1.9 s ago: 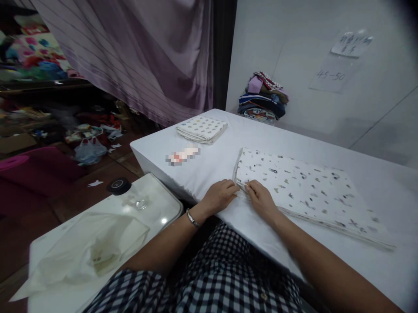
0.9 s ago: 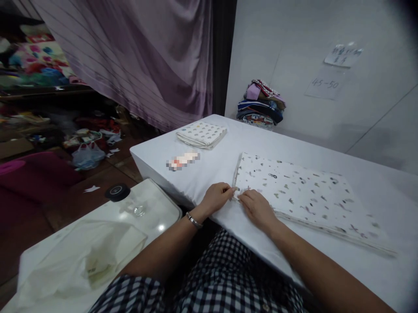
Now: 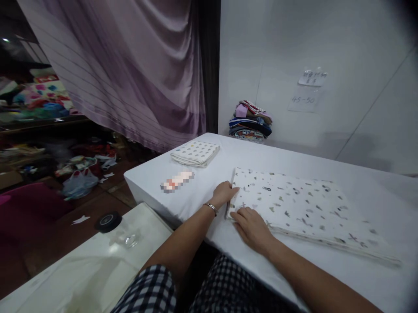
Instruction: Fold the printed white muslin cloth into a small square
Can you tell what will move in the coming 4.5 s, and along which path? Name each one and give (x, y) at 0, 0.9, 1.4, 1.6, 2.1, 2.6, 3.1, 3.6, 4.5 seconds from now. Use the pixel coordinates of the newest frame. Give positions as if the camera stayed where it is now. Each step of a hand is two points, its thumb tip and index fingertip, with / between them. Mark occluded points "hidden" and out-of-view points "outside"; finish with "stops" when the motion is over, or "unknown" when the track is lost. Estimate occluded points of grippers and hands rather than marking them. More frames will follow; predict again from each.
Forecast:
printed white muslin cloth: (296, 205) (284, 197) (284, 197) (284, 197) (284, 197) (284, 197) (284, 197) (284, 197) (296, 201)
left hand: (237, 189)/(232, 190) (247, 189)/(242, 180) (247, 188)/(242, 179) (247, 189)/(242, 180) (256, 179)/(248, 170) (252, 180)/(243, 172) (252, 181)/(243, 172) (254, 182)/(245, 172) (251, 220)/(253, 220)
right hand: (237, 224)/(231, 218) (243, 229)/(237, 217) (290, 225)/(286, 207) (321, 222)/(320, 211) (320, 193)/(325, 186) (316, 183)/(320, 179) (318, 185)/(322, 182) (310, 202)/(308, 193) (285, 228)/(277, 225)

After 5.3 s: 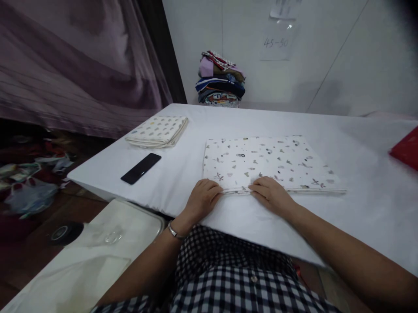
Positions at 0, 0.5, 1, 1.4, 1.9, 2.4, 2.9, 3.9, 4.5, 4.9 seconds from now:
printed white muslin cloth: (263, 163) (262, 162) (262, 162) (262, 162) (262, 162) (263, 161) (262, 161) (261, 162) (256, 160) (251, 161)
left hand: (222, 194)/(224, 192) (220, 191)/(222, 190) (220, 192)/(223, 191) (223, 196)/(225, 190) (225, 196)/(227, 188) (224, 193)/(226, 190) (241, 193)/(240, 196) (238, 193)/(241, 193) (236, 190)/(249, 185) (232, 190)/(247, 186)
right hand: (254, 192)/(247, 190) (255, 190)/(248, 188) (256, 190)/(249, 189) (255, 193)/(249, 189) (257, 192)/(248, 188) (257, 190)/(254, 192) (258, 189)/(256, 193) (255, 189)/(253, 192) (257, 191)/(251, 185) (335, 194)/(327, 185)

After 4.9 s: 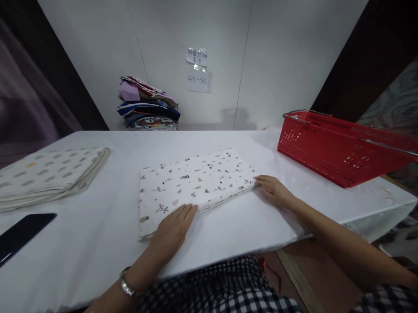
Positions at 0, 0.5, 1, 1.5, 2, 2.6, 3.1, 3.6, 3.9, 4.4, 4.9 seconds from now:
left hand: (180, 220)/(196, 209) (179, 220)/(195, 209) (178, 221)/(195, 209) (177, 222)/(195, 209) (178, 222)/(195, 209) (182, 224)/(196, 211) (174, 226)/(173, 209) (166, 208)/(161, 198) (172, 191)/(160, 183) stops
right hand: (260, 188)/(254, 183) (258, 178)/(262, 181) (260, 178)/(260, 180) (262, 177)/(262, 178) (259, 180)/(261, 181) (263, 182)/(263, 183) (238, 183)/(235, 173) (229, 185)/(226, 175) (199, 177)/(199, 167) (199, 165)/(200, 158) (204, 161)/(208, 155)

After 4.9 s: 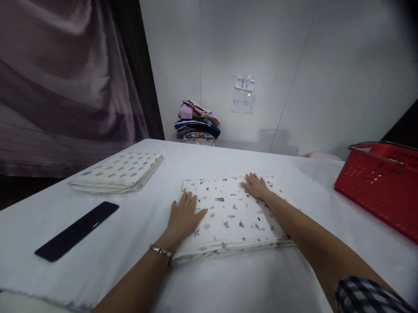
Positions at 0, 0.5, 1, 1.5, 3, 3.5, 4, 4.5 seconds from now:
printed white muslin cloth: (236, 210) (236, 210) (236, 210) (246, 218) (236, 214) (236, 215) (238, 217) (243, 220)
left hand: (204, 209)/(196, 196) (206, 210)/(197, 197) (207, 211)/(199, 199) (185, 205)/(180, 198) (185, 211)/(180, 206) (184, 211)/(179, 206) (185, 211)/(178, 201) (188, 211)/(178, 201)
right hand: (241, 183)/(245, 176) (222, 190)/(225, 180) unknown

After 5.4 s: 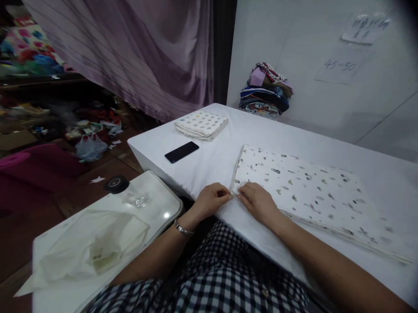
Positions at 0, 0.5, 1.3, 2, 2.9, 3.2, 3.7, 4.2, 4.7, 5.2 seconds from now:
left hand: (231, 196)/(230, 197) (230, 194)/(230, 196) (232, 191)/(231, 192) (233, 190)/(231, 194) (231, 193)/(229, 198) (230, 194)/(230, 195) (232, 194)/(230, 196) (229, 193)/(229, 197) (232, 190)/(236, 184) (231, 192)/(235, 194)
right hand: (239, 196)/(238, 195) (239, 194)/(237, 196) (243, 189)/(240, 193) (238, 196)/(236, 193) (236, 197)/(236, 195) (239, 193)/(237, 193) (241, 192)/(237, 191) (236, 198)/(236, 195) (238, 195)/(237, 195) (244, 204)/(238, 196)

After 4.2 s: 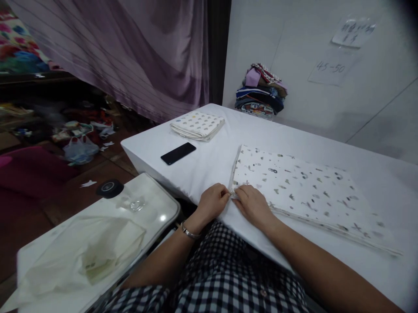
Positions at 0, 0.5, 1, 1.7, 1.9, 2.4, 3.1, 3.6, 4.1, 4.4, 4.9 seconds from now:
printed white muslin cloth: (299, 187) (301, 188) (303, 191) (291, 182) stops
left hand: (228, 194)/(227, 198) (230, 191)/(235, 185) (230, 193)/(234, 195) (250, 181)/(250, 171) (256, 179)/(251, 172) (254, 165)/(248, 155) stops
right hand: (235, 199)/(235, 196) (237, 196)/(235, 196) (243, 204)/(237, 197) (259, 216)/(257, 194) (257, 218)/(257, 196) (285, 200)/(282, 181) (314, 173)/(319, 166) (303, 164)/(309, 160) (278, 159)/(283, 154) (263, 159)/(266, 152) (255, 159)/(258, 152)

